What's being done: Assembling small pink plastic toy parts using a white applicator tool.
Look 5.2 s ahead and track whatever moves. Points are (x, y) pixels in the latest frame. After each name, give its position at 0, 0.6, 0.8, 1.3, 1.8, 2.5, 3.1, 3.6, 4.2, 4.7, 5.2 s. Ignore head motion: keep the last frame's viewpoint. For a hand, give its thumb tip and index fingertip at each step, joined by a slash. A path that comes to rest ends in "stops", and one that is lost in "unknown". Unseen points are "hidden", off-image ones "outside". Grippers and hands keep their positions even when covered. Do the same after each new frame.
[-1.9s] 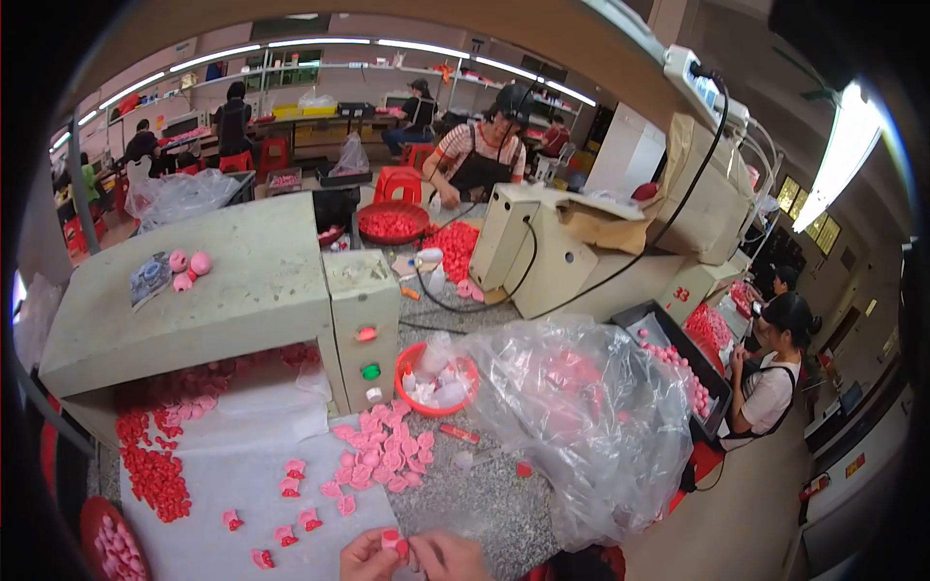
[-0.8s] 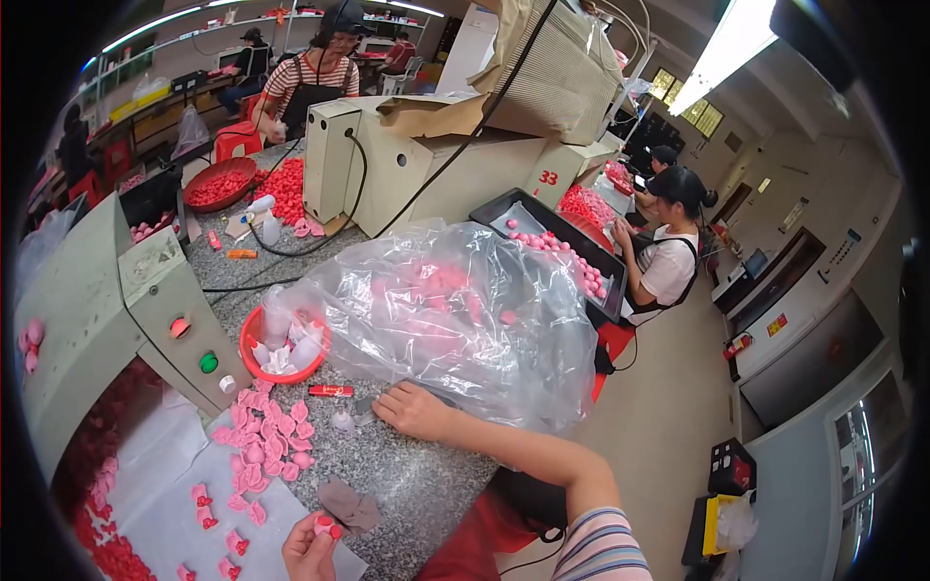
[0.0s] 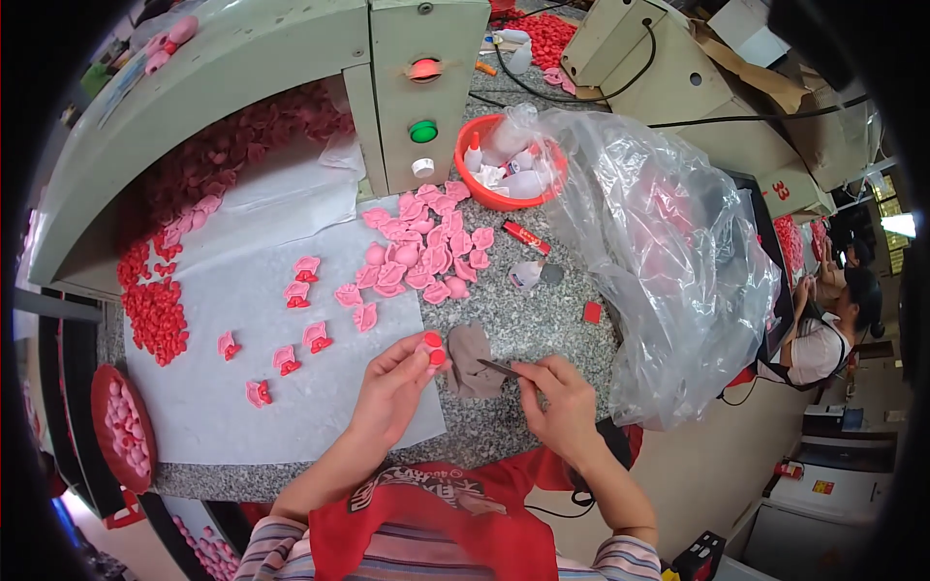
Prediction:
round pink toy with red feet: (433, 350) (457, 387) (431, 379) (423, 339) (427, 357) (425, 374) (419, 379) (420, 389) (413, 360) (432, 362) (432, 394)
small metal blade: (498, 367) (502, 371) (503, 381) (479, 368) (464, 375) (471, 386) (459, 397) (459, 397) (464, 379) (571, 333) (571, 333)
left hand: (418, 352)/(431, 332) (438, 389)/(464, 359) (416, 381)/(440, 350) (405, 341)/(422, 320) (411, 354)/(426, 331) (407, 376)/(429, 341) (402, 379)/(425, 350) (408, 385)/(424, 365) (404, 369)/(416, 341) (434, 386)/(431, 332) (437, 412)/(437, 374)
right hand: (531, 378)/(522, 365) (512, 382)/(506, 368) (521, 387)/(517, 377) (494, 378)/(489, 372) (478, 384)/(471, 373) (475, 390)/(469, 382) (475, 404)/(469, 395) (482, 404)/(477, 395) (496, 393)/(491, 384) (489, 389)/(532, 309) (384, 419)/(402, 333)

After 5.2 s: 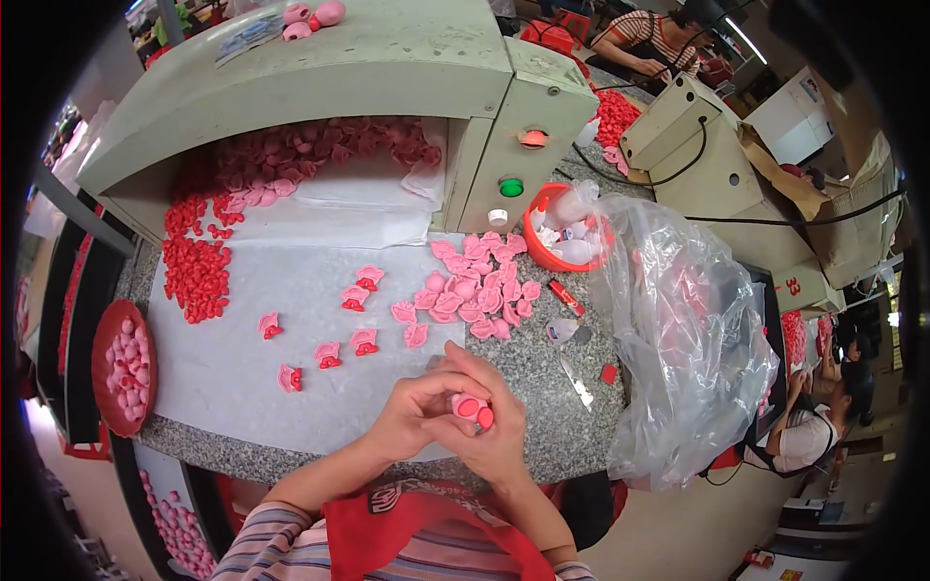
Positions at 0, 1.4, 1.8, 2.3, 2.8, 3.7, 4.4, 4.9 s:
round pink toy with red feet: (472, 411) (288, 319) hidden hidden hidden hidden hidden hidden
gray-brown cloth: hidden (549, 361) (567, 359) (563, 370) (590, 367) stops
white glue bottle: (561, 330) (561, 330) (561, 330) (561, 330) (566, 332) (540, 388) (501, 460) (504, 449)
pink half shell with red feet: (270, 325) (270, 325) (270, 325) (276, 331) (360, 355) (464, 373) stops
left hand: (473, 428)/(480, 395) (293, 327)/(275, 304) (214, 308)/(199, 296) (267, 321)/(265, 322) (341, 336)/(349, 333) (432, 364)/(450, 345) (427, 366)/(459, 344) unknown
right hand: (421, 426)/(457, 353) (559, 384)/(559, 375) (579, 376)/(584, 365) (551, 389)/(558, 381) (538, 339)/(572, 323) (503, 395)/(523, 364) (482, 456)/(499, 432) (476, 445)/(495, 425)

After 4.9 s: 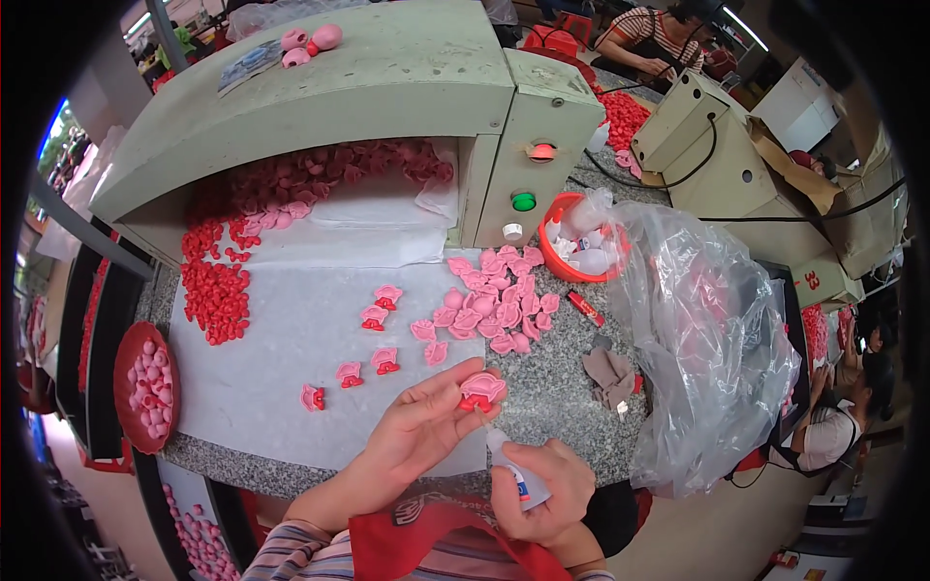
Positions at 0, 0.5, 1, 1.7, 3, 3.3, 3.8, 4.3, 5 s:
white glue bottle: (519, 472) (521, 471) (521, 471) (520, 469) (530, 464) (538, 462) (548, 460) stops
right hand: (495, 463)/(513, 444) (495, 464)/(513, 446) (498, 465)/(513, 447) (502, 466)/(510, 449) (507, 460)/(517, 444) (511, 459)/(521, 443) (514, 453)/(532, 436) stops

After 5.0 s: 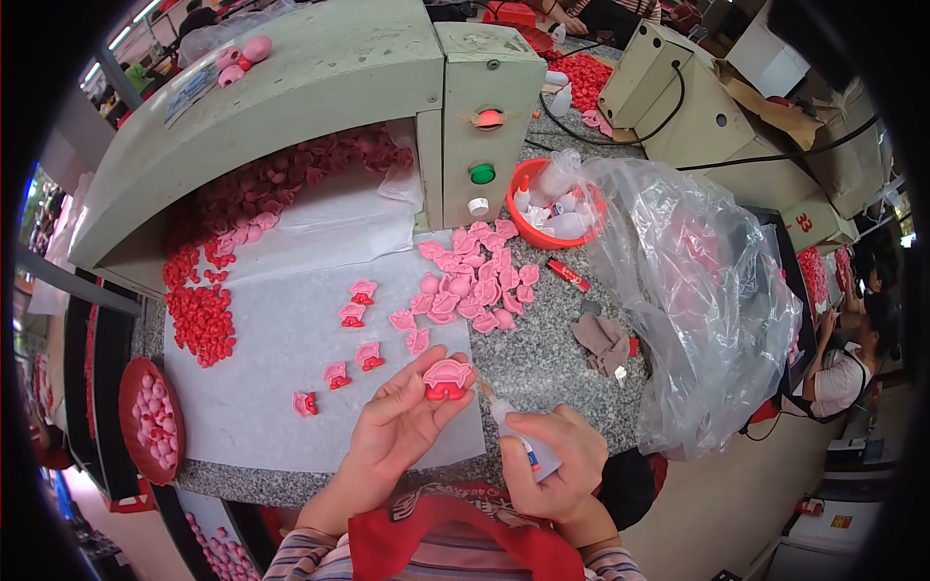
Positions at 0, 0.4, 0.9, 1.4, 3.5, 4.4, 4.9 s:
white glue bottle: (526, 443) (523, 445) (517, 452) (518, 455) (512, 470) (502, 465) (524, 457)
right hand: (508, 438)/(518, 416) (506, 440)/(516, 418) (498, 445)/(508, 429) (497, 448)/(510, 428) (499, 465)/(503, 445) (489, 462)/(494, 440) (512, 449)/(526, 417)

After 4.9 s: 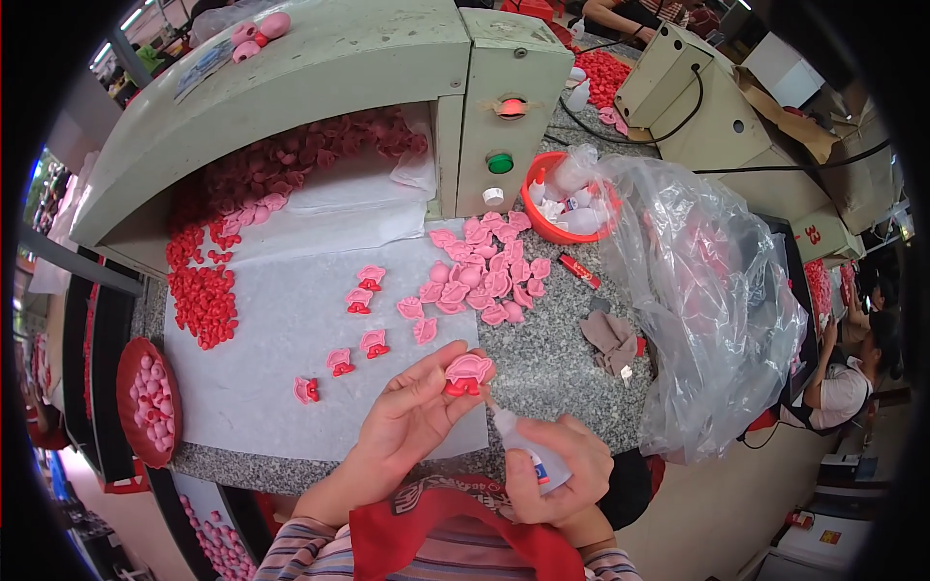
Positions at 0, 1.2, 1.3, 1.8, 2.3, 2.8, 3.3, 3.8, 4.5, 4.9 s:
white glue bottle: (532, 455) (582, 294) stops
pink half shell with red feet: (466, 373) (431, 361) (430, 361) (436, 367) (457, 380) (470, 393) (479, 399) (489, 408) (488, 417) (485, 419)
plain pink half shell: hidden (489, 368) (489, 368) (506, 371) (515, 375) (480, 405) (487, 411) (497, 414) (494, 423) (491, 424)
left hand: (435, 370)/(459, 344) (397, 356)/(418, 333) (398, 357)/(420, 334) (402, 367)/(426, 337) (422, 377)/(446, 350) (448, 402)/(465, 369) (456, 408)/(477, 376) (473, 426)/(493, 386) (471, 436)/(493, 401) (470, 437)/(490, 407)
right hand: (518, 445)/(534, 413) (513, 362)/(516, 357) (519, 364)/(519, 356) (504, 379)/(515, 362) (505, 395)/(511, 367) (468, 424)/(492, 394) (470, 429)/(500, 403) (481, 432)/(509, 408) (480, 440)/(500, 428) (479, 437)/(496, 430)

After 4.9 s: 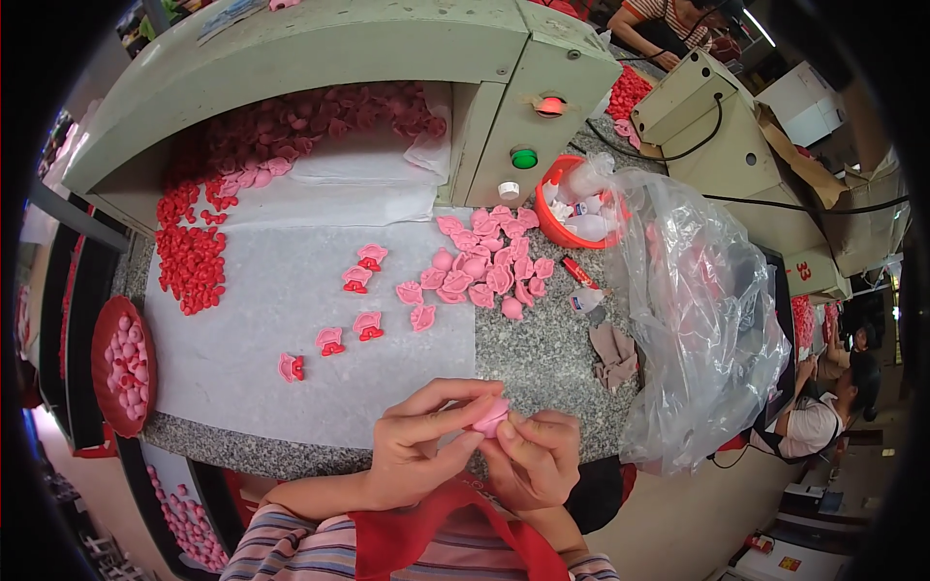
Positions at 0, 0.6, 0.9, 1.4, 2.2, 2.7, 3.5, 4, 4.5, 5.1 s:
pink half shell with red feet: (488, 414) (482, 419) (477, 420) (476, 418) (472, 422) (469, 421) (462, 406) (456, 400) (468, 407) (458, 414)
plain pink half shell: (493, 420) (485, 425) (481, 424) (479, 423) (474, 425) (474, 423) (465, 409) (459, 403) (471, 409) (460, 415)
left hand: (471, 432)/(498, 403) (465, 434)/(488, 415) (469, 435)/(484, 415) (465, 439)/(479, 412) (455, 436)/(473, 411) (464, 431)/(472, 408) (439, 417)/(449, 405) (427, 393)/(442, 381) (440, 405)/(452, 391) (467, 434)/(470, 400)
right hand: (476, 432)/(499, 427) (469, 436)/(491, 434) (469, 437)/(486, 434) (465, 441)/(483, 441) (472, 445)/(488, 421) (473, 444)/(493, 422) (458, 430)/(478, 404) (467, 424)/(486, 407) (479, 424)/(496, 413) (476, 423)/(487, 414)

